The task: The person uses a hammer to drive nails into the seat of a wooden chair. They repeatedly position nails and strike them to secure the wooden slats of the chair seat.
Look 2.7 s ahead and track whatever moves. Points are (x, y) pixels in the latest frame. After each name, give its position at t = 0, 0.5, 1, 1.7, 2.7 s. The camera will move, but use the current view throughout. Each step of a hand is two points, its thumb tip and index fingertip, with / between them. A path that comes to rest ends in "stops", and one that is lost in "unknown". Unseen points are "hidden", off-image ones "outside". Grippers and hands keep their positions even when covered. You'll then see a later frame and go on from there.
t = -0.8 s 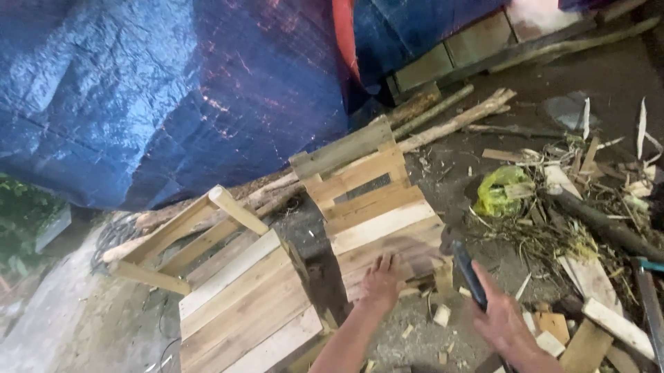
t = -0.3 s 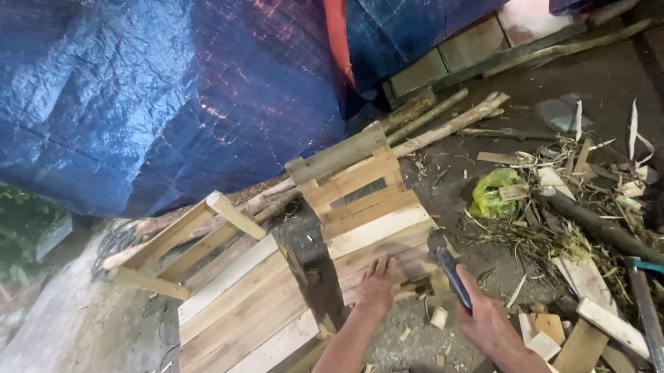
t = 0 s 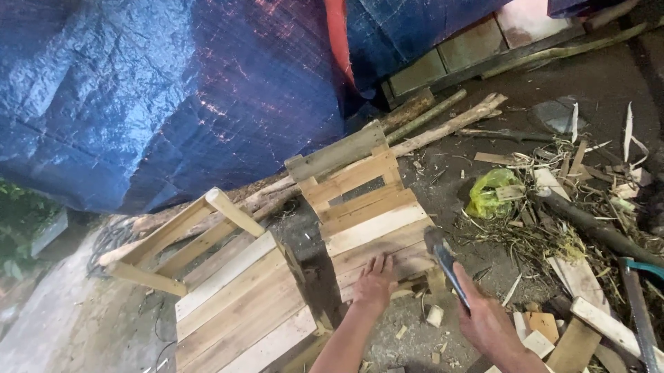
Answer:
claw hammer with black handle: (448, 268) (503, 253) (566, 262) (579, 269) (582, 275)
left hand: (392, 288)/(391, 258) (394, 293)/(389, 257) (373, 298)/(371, 270) (374, 311)/(374, 269) (367, 301)/(366, 269)
right hand: (463, 312)/(463, 262) (494, 284)/(513, 235) (548, 276)/(579, 239) (559, 276)/(577, 264) (566, 282)/(604, 255)

